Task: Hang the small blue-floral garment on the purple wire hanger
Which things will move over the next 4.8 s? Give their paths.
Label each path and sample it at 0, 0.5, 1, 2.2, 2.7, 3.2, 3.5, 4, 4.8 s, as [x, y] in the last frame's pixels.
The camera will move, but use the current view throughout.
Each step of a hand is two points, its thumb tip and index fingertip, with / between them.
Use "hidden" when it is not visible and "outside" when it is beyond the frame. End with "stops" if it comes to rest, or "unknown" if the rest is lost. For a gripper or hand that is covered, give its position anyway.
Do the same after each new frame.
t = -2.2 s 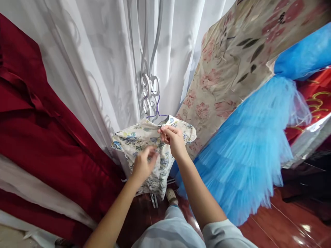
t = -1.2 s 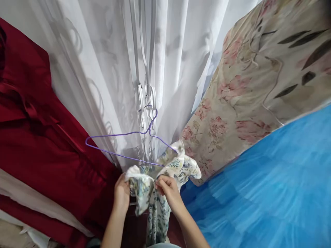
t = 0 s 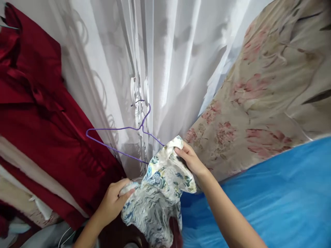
small blue-floral garment: [158, 191] [138, 174] [139, 172] hidden [122, 186] [124, 182] [125, 181] [131, 176] [122, 182]
purple wire hanger: [138, 140] [138, 140] [138, 140] hidden hidden [122, 139] stops
left hand: [134, 190]/[133, 193] [97, 143]/[100, 144] [103, 127]/[104, 123] unknown
right hand: [175, 150]/[172, 148] [169, 152]/[167, 150] [172, 149]/[167, 147] [150, 241]/[137, 221] [158, 207]/[152, 204] [129, 187]/[132, 193] [133, 190]/[137, 196] [135, 189]/[136, 197] [131, 151]/[135, 157]

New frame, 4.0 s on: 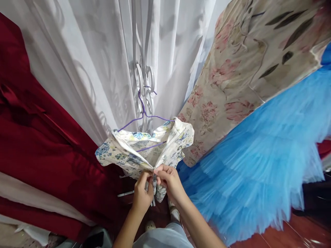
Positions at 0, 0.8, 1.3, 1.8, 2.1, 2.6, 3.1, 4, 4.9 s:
small blue-floral garment: [145, 162] [147, 163] [148, 160] [147, 153] [161, 165] [184, 189] [168, 163] [148, 160] [112, 189]
purple wire hanger: [145, 126] [145, 126] [145, 126] [145, 126] [145, 126] [145, 126] [145, 126] [145, 126] [136, 148]
left hand: [152, 181]/[154, 180] [145, 137]/[148, 132] [148, 137]/[149, 139] [89, 150]/[90, 150] [139, 156]/[140, 154] [181, 187]/[180, 176] [140, 170]/[140, 171] [106, 127]/[110, 120] [181, 133]/[185, 142]
right hand: [155, 169]/[157, 176] [149, 134]/[154, 140] [150, 137]/[155, 143] [149, 162]/[154, 166] [162, 170]/[160, 167] [186, 167]/[183, 173] [174, 120]/[171, 127] [179, 132]/[176, 133] [177, 154]/[173, 158]

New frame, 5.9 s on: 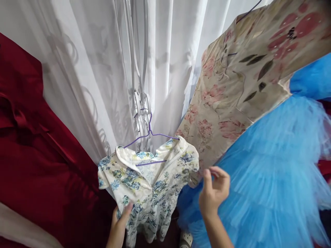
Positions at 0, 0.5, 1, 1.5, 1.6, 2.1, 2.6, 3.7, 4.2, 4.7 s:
small blue-floral garment: [149, 187] [140, 188] [147, 176] [149, 175] [148, 176] [150, 183] [153, 171] [182, 198] [151, 190] [152, 177]
left hand: [124, 202]/[126, 197] [130, 205]/[126, 202] [154, 199]/[152, 192] [153, 205]/[159, 194] [155, 205]/[161, 198] [149, 146]/[149, 147] [107, 162]/[110, 165] [163, 218]/[162, 204] [112, 181]/[111, 182] [108, 140]/[113, 139]
right hand: [202, 170]/[203, 168] [146, 192]/[149, 197] [154, 195]/[157, 201] [157, 144]/[157, 152] [158, 144]/[157, 151] [155, 153]/[158, 159] [149, 176]/[154, 182] [193, 162]/[198, 170] [169, 146]/[164, 143] [169, 145]/[163, 144]

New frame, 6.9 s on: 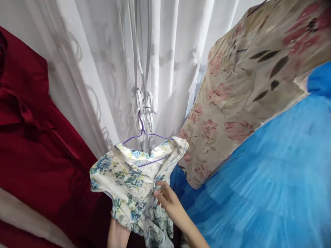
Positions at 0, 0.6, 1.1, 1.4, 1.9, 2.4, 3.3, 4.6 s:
small blue-floral garment: [141, 187] [133, 189] [139, 180] [142, 176] [142, 178] [145, 187] [154, 188] [159, 193]
left hand: [134, 200]/[138, 197] [122, 213]/[119, 200] [146, 192]/[146, 190] [146, 189]/[144, 184] [152, 195]/[152, 199] [141, 183]/[142, 176] [117, 171]/[118, 172] [131, 190]/[135, 188]
right hand: [156, 191]/[155, 188] [146, 181]/[149, 189] [143, 185]/[146, 190] [142, 184]/[145, 188] [148, 173]/[150, 179] [145, 151]/[146, 156] [154, 176]/[156, 180] [170, 140]/[168, 142]

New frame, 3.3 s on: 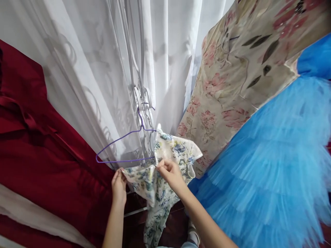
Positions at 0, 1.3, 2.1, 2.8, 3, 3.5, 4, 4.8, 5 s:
small blue-floral garment: [159, 179] [164, 182] [147, 172] [151, 173] [141, 215] [154, 189] [149, 180] [146, 179] [152, 175]
purple wire hanger: [139, 140] [139, 140] [139, 140] [122, 130] [114, 167] [165, 142] [155, 135] stops
left hand: [122, 167]/[123, 168] [138, 183]/[141, 181] [97, 137]/[100, 136] [115, 133]/[112, 141] [122, 142]/[128, 156] [150, 144]/[160, 140] [114, 193]/[128, 178] [141, 196]/[130, 190] [163, 193]/[162, 189]
right hand: [158, 167]/[161, 171] [170, 133]/[169, 134] [168, 143]/[163, 144] [182, 128]/[171, 133] [161, 173]/[149, 161] [199, 156]/[196, 162] [191, 149]/[190, 149] [158, 184]/[157, 193] [160, 189]/[161, 201]

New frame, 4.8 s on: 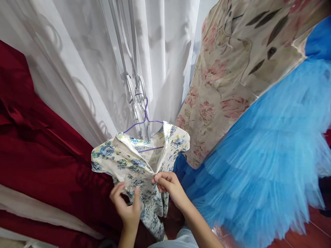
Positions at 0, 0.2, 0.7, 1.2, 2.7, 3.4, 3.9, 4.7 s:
small blue-floral garment: [142, 171] [148, 167] [160, 156] [164, 158] [148, 154] [182, 200] [189, 180] [150, 157]
left hand: [138, 187]/[126, 182] [159, 184]/[159, 181] [172, 182]/[173, 184] [157, 141]/[158, 132] [97, 139]/[96, 139] [184, 170]/[185, 175] [168, 183]/[169, 189] [97, 142]/[101, 141]
right hand: [155, 176]/[154, 185] [156, 180]/[157, 192] [161, 133]/[159, 141] [163, 135]/[162, 142] [158, 151]/[159, 160] [181, 190]/[173, 178] [188, 135]/[184, 138] [173, 123]/[168, 124]

